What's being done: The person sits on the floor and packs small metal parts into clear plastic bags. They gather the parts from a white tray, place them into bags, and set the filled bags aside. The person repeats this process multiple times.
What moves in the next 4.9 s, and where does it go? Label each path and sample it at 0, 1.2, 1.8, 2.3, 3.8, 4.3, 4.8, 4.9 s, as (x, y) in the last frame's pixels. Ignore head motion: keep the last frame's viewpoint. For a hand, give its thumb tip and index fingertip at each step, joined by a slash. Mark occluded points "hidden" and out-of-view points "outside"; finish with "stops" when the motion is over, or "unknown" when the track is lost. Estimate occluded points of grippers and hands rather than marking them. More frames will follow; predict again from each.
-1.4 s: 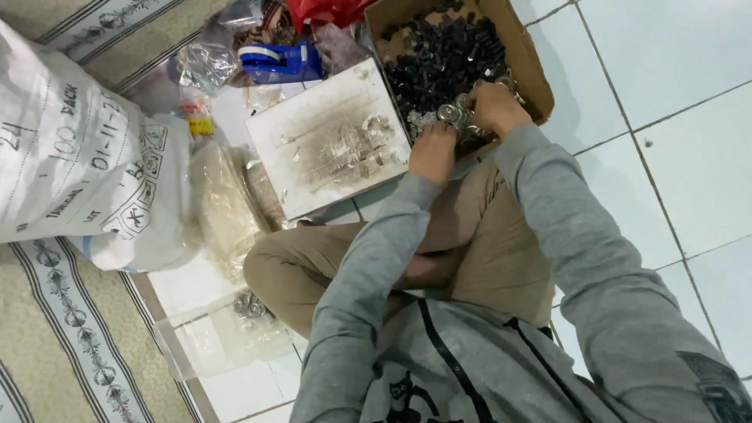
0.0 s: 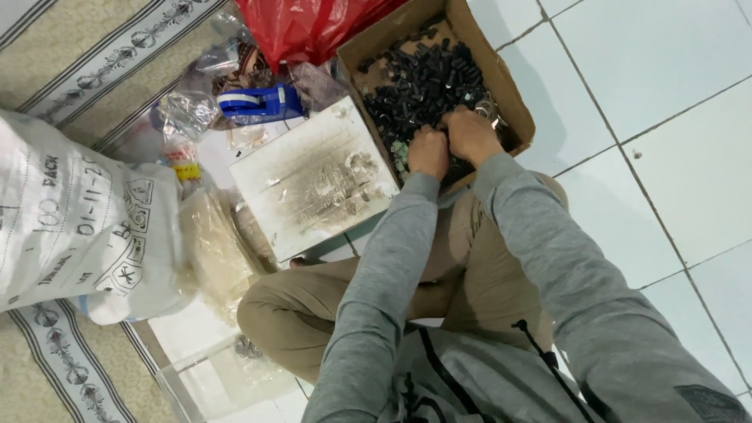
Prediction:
bunch of round silver metal parts: hidden hidden hidden (460, 131) (405, 147) (324, 179) (327, 196) (328, 195)
left hand: (433, 141)/(433, 141) (308, 181)/(305, 173) (318, 188)/(301, 177) (454, 168)/(449, 153) (400, 156)/(395, 140) (316, 195)/(300, 178) (324, 219)/(320, 198) (324, 219)/(320, 200)
right hand: (456, 133)/(444, 128) (317, 180)/(309, 159) (359, 166)/(348, 146) (472, 155)/(475, 143) (409, 155)/(405, 142) (329, 182)/(321, 165) (332, 206)/(315, 192) (332, 206)/(318, 188)

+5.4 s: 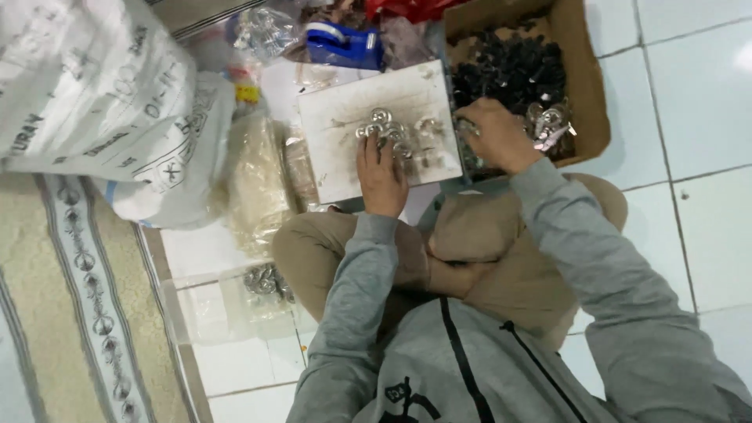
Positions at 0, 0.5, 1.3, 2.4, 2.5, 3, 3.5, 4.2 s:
clear plastic bag: hidden hidden hidden hidden hidden hidden (217, 221) (363, 229)
bunch of round silver metal parts: hidden (535, 125) (517, 127) (389, 142) (388, 146) (379, 154) (379, 154) hidden
left hand: (393, 161)/(392, 140) (517, 154)/(516, 155) (504, 136)/(506, 131) (399, 153)/(372, 126) (395, 151)/(362, 126) (267, 220)/(241, 215) (206, 223)/(212, 217) (345, 194)/(351, 198)
right hand: (464, 130)/(456, 111) (549, 147)/(555, 140) (531, 124)/(527, 116) (400, 160)/(389, 131) (402, 159)/(394, 127) (398, 163)/(401, 129) (403, 161)/(408, 128) (399, 215)/(383, 192)

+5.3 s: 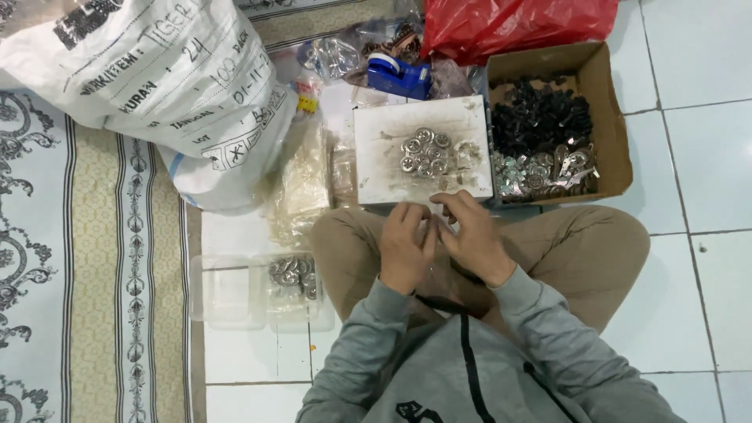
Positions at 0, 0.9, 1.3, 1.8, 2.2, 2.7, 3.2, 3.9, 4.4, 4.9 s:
clear plastic bag: (434, 256) (435, 243) (439, 238) (430, 226) (449, 218) (429, 175) (403, 166) (375, 152) stops
left hand: (432, 217)/(430, 218) (425, 219)/(429, 219) (441, 234)/(432, 225) (412, 208)/(407, 204) (434, 210)/(436, 213) (415, 200)/(401, 188) (392, 176)/(392, 165) (385, 165)/(389, 159) (387, 161)/(391, 157) (398, 157)/(399, 146)
right hand: (437, 218)/(431, 199) (452, 218)/(446, 213) (453, 223)/(442, 197) (449, 205)/(444, 198) (455, 204)/(445, 198) (457, 187)/(467, 156) (422, 157)/(418, 144) (422, 167)/(444, 142) (426, 162)/(435, 154) (414, 154)/(422, 151)

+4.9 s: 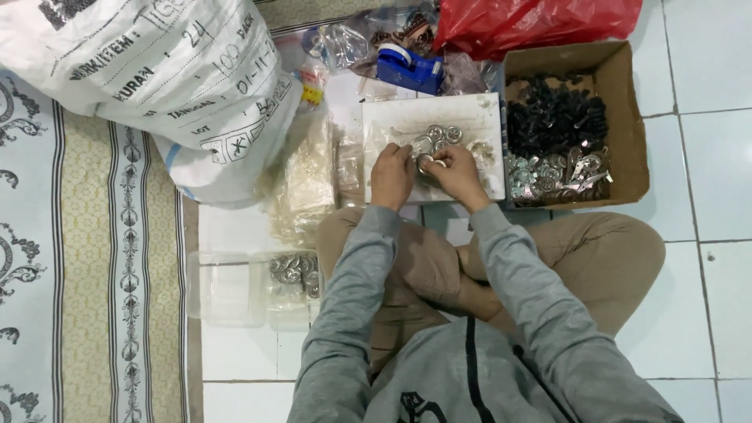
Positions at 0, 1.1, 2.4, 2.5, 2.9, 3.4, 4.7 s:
clear plastic bag: (385, 150) (376, 154) (373, 156) (371, 155) stops
left hand: (408, 160)/(410, 149) (396, 152)/(401, 138) (406, 150)/(410, 143) (408, 151)/(412, 144) (387, 147)/(387, 135) (401, 158)/(401, 147) (399, 156)/(397, 135)
right hand: (424, 156)/(432, 154) (416, 152)/(419, 125) (415, 153)/(418, 151) (416, 151)/(427, 142) (421, 147)/(419, 137) (422, 143)/(439, 121) (412, 155)/(418, 132)

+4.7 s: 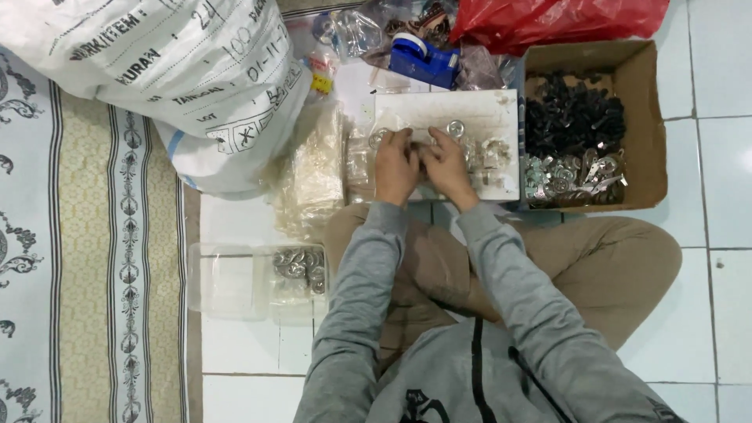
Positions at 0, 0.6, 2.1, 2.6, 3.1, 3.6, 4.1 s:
left hand: (412, 152)/(411, 131) (414, 155)/(413, 139) (416, 155)/(414, 139) (418, 148)/(418, 136) (420, 146)/(426, 138) (422, 152)/(423, 135) (421, 151)/(415, 126)
right hand: (425, 151)/(432, 127) (439, 160)/(438, 139) (449, 154)/(449, 141) (430, 160)/(433, 152) (423, 147)/(426, 144) (437, 135)/(443, 127) (428, 142)/(427, 135)

